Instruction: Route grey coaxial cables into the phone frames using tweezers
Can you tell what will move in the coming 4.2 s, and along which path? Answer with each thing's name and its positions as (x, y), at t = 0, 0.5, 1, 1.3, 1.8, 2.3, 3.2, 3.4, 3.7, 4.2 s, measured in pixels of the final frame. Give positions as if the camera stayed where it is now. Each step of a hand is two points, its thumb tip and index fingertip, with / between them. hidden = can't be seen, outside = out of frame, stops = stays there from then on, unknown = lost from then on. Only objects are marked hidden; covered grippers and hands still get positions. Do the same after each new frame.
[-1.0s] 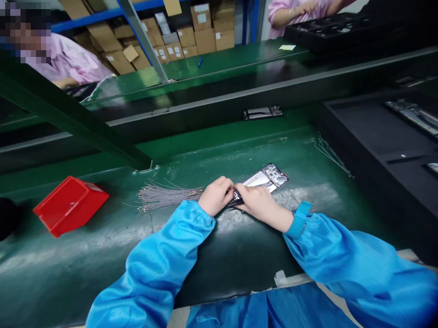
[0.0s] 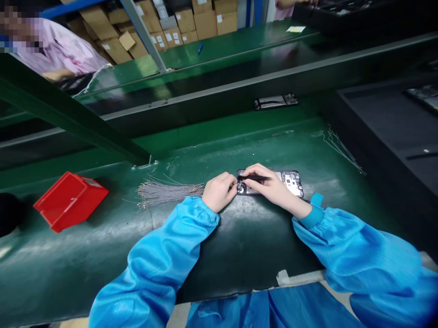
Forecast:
black phone frame with silver interior: (270, 183) (270, 183) (270, 183) (270, 183) (270, 184) (248, 184) stops
black tweezers: (255, 178) (260, 174) (260, 176) (254, 185) (322, 166) (301, 194) (304, 190) (304, 190) (304, 191) (305, 195)
left hand: (234, 185)/(235, 187) (235, 185)/(235, 187) (235, 185)/(235, 187) (235, 185)/(235, 187) (241, 198)/(240, 201) (259, 203)/(257, 204) (264, 199)/(262, 201) (264, 199)/(262, 201) (264, 199)/(262, 201) (263, 196)/(263, 197)
right hand: (247, 180)/(243, 177) (246, 179)/(247, 178) (245, 179)/(245, 180) (243, 186)/(241, 188) (306, 165)/(308, 168) (285, 197)/(282, 194) (286, 196)/(285, 195) (286, 196)/(284, 194) (286, 197)/(284, 195) (286, 194)/(280, 191)

